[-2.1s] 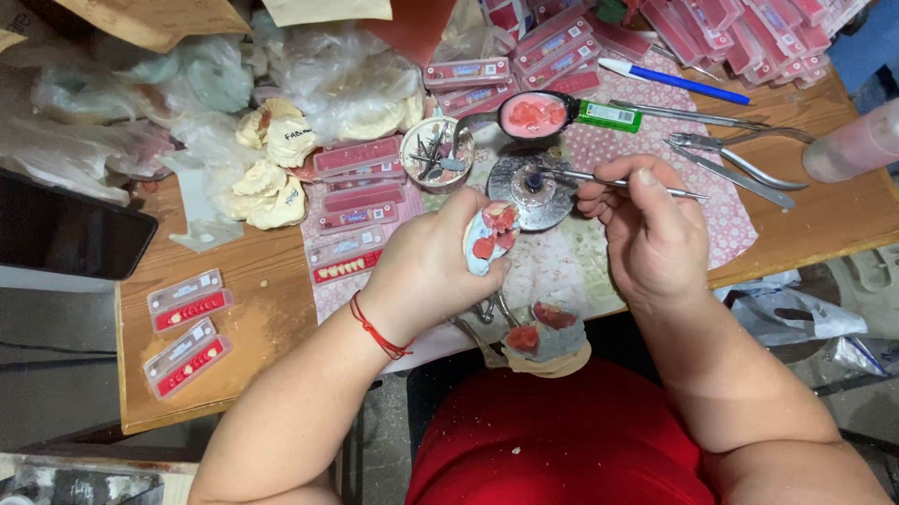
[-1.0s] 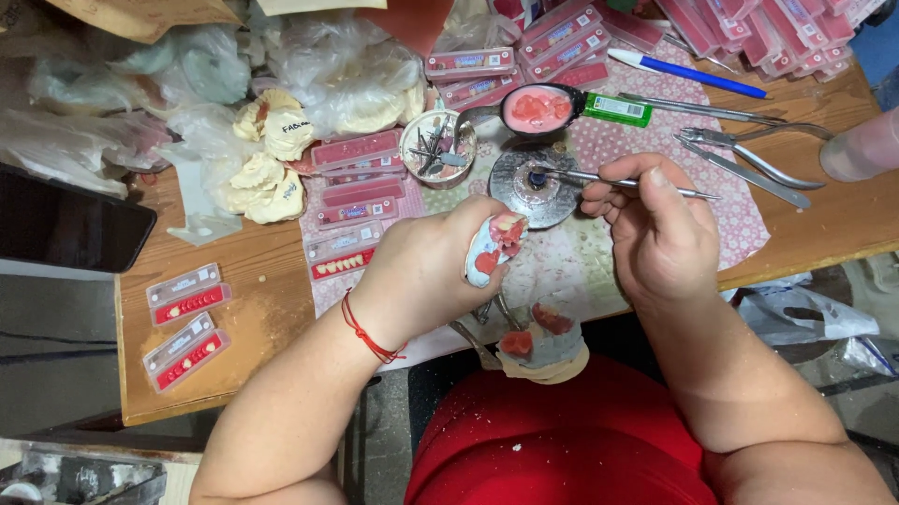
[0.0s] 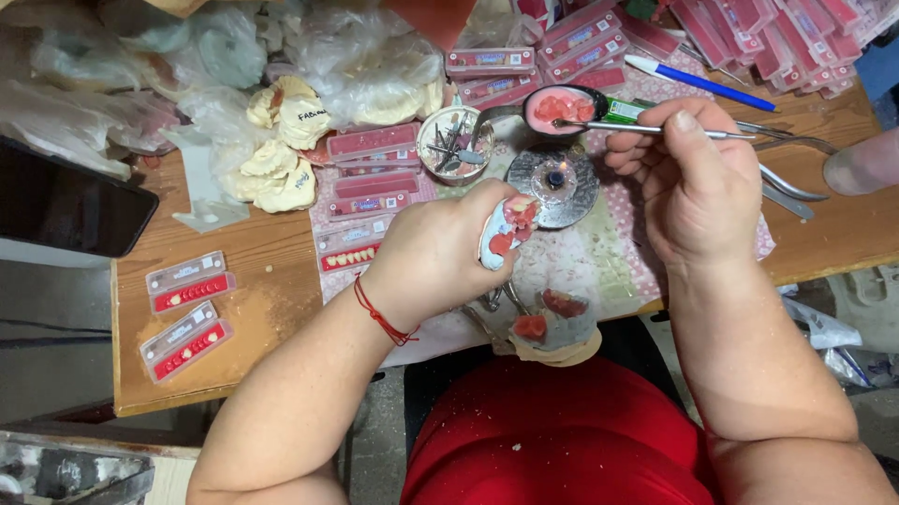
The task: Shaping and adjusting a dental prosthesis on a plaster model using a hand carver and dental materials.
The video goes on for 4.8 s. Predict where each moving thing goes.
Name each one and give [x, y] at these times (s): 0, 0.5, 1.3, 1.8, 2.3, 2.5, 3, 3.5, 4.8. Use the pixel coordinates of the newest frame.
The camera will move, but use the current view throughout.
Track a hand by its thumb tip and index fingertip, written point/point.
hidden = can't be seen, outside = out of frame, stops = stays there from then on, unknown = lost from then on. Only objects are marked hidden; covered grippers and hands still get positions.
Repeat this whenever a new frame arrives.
metal wax carver: [653, 130] [668, 133] [663, 139] [646, 146] [646, 147] [646, 146] [642, 141] [640, 173] [603, 281]
right hand: [675, 115]/[651, 117] [697, 110]/[672, 123] [682, 118]/[661, 126] [663, 138]/[643, 135] [668, 132]/[643, 132] [668, 131]/[640, 133] [670, 129]/[634, 131] [667, 161]/[641, 163] [627, 297]/[602, 279]

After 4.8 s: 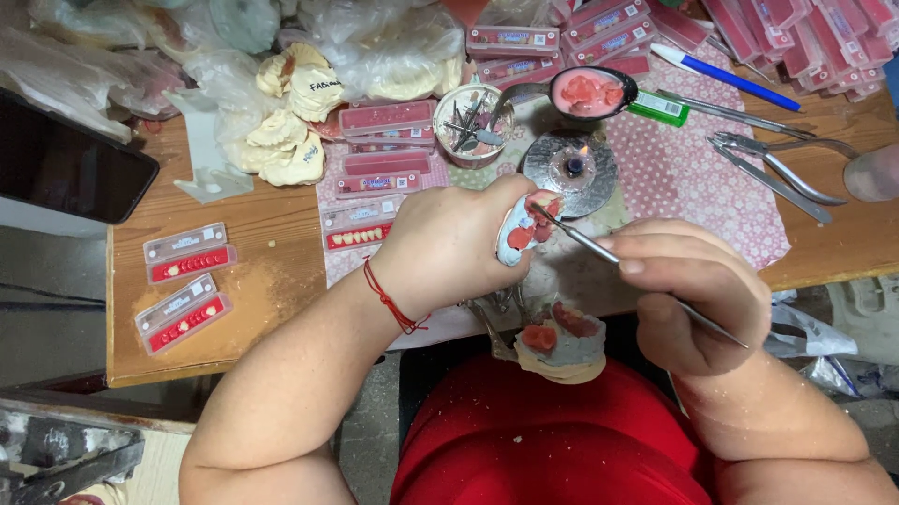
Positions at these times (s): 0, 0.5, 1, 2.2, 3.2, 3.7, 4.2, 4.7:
plaster dental models on hinged articulator: [518, 241] [519, 241] [519, 240] [244, 337] [199, 385] [217, 372] [218, 385] [333, 310]
metal wax carver: [629, 271] [622, 267] [680, 226] [667, 197] stops
left hand: [522, 247]/[521, 203] [526, 243]/[523, 205] [523, 252]/[514, 209] [251, 336]/[222, 289] [217, 381]/[179, 331] [233, 375]/[196, 319] [235, 388]/[204, 331] [354, 313]/[331, 256]
right hand: [650, 289]/[624, 271] [637, 294]/[612, 271] [705, 267]/[680, 245] [418, 286]/[432, 275] [293, 229]/[289, 222] [280, 194]/[273, 191] [295, 233]/[304, 224] [500, 257]/[498, 262]

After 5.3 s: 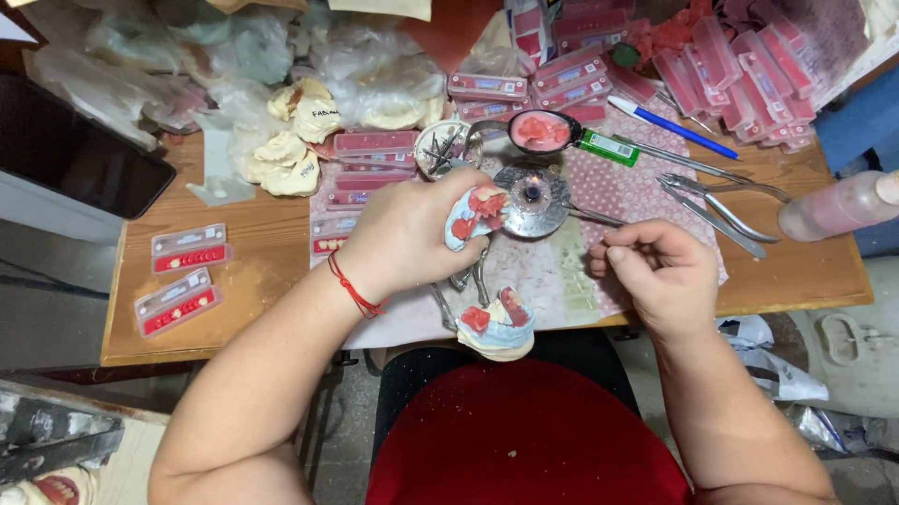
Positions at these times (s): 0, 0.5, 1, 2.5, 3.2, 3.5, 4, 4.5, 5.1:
plaster dental models on hinged articulator: [472, 229] [465, 245] [477, 275] [471, 281] [444, 298] [443, 299] [443, 287] [441, 291] [439, 297]
left hand: [476, 242]/[487, 184] [474, 241]/[476, 208] [446, 281]/[469, 225] [463, 262]/[479, 230] [436, 269]/[440, 241] [424, 265]/[428, 244] [421, 263]/[422, 236] [407, 301]/[398, 298] [420, 297]/[417, 300]
right hand: [608, 249]/[610, 237] [609, 243]/[612, 229] [568, 272]/[579, 264] [486, 287]/[477, 275] [470, 287]/[450, 249] [468, 286]/[447, 259] [452, 279]/[441, 235] [439, 290]/[439, 239] [440, 292]/[436, 250]

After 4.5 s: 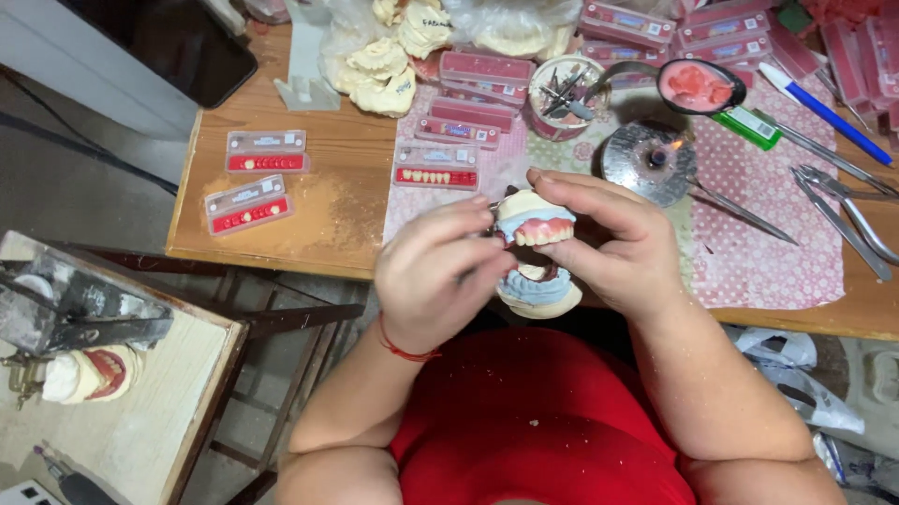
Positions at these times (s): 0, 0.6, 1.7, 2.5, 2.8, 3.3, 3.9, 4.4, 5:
plaster dental models on hinged articulator: [535, 247] [540, 254] [540, 255] [541, 260] [540, 258] [540, 259] [541, 257] [535, 255] [539, 272]
left hand: [509, 251]/[500, 245] [522, 249]/[523, 252] [521, 259]/[525, 258] [521, 262]/[526, 266] [522, 260]/[525, 265] [521, 257]/[525, 249] [517, 262]/[510, 242] [557, 319]/[511, 190] [544, 309]/[521, 224]
right hand: [532, 246]/[547, 190] [535, 248]/[542, 202] [538, 243]/[537, 204] [538, 246]/[538, 210] [536, 244]/[536, 208] [537, 239]/[537, 207] [536, 244]/[541, 204] [567, 341]/[544, 203] [554, 331]/[547, 238]

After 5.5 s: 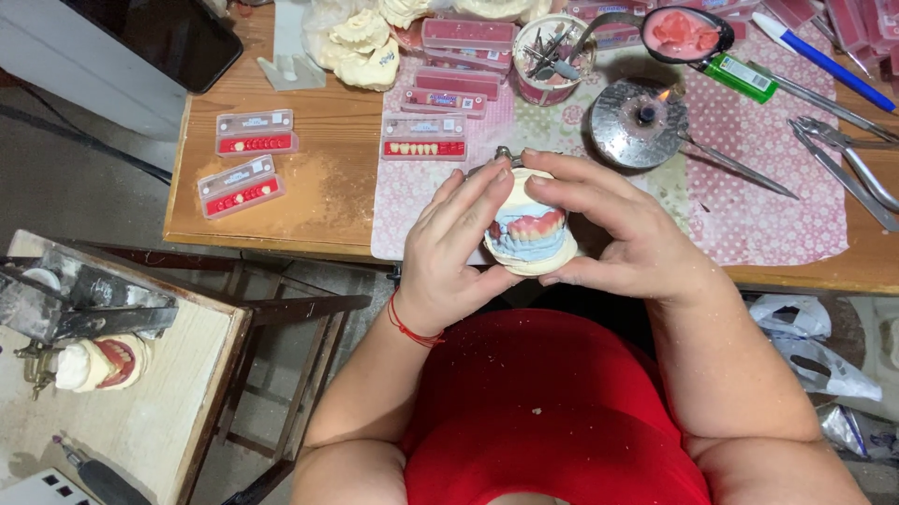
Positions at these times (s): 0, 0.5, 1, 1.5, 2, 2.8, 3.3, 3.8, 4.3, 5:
left hand: [533, 257]/[507, 177] [502, 227]/[512, 170] [514, 227]/[517, 171] [510, 226]/[513, 175] [510, 217]/[513, 174] [504, 244]/[506, 169] [506, 228]/[514, 161] [514, 228]/[514, 163] [486, 234]/[491, 161] [457, 197]/[462, 148]
right hand: [547, 278]/[534, 188] [545, 273]/[533, 187] [547, 269]/[533, 185] [546, 270]/[535, 186] [548, 272]/[534, 186] [546, 272]/[537, 184] [544, 281]/[539, 168] stops

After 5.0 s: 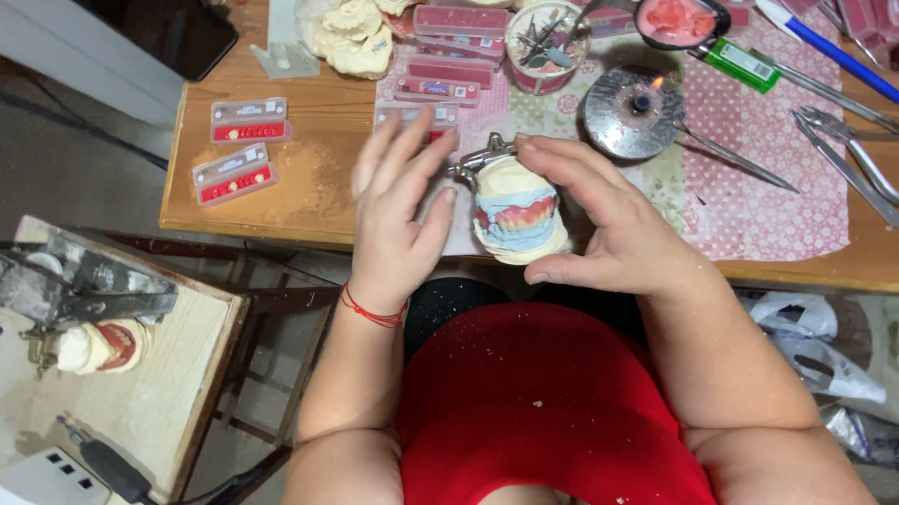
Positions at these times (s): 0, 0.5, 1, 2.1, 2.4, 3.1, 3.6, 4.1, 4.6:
plaster dental models on hinged articulator: [515, 209] [521, 209] [527, 215] [497, 182] [493, 183] [485, 174] [461, 150] [436, 179] [423, 171]
left hand: [447, 187]/[452, 137] [468, 208]/[507, 136] [498, 168]/[528, 132] [511, 147]/[485, 91] [509, 149]/[482, 94] [472, 147]/[443, 106] [479, 146]/[448, 105] [435, 184]/[388, 118] [432, 198]/[381, 153]
right hand: [532, 279]/[527, 153] [540, 263]/[528, 157] [554, 257]/[544, 140] [541, 280]/[566, 120] [537, 277]/[562, 122] [526, 247]/[538, 155] [510, 191]/[500, 176] [762, 166]/[759, 152] [763, 159]/[744, 154]

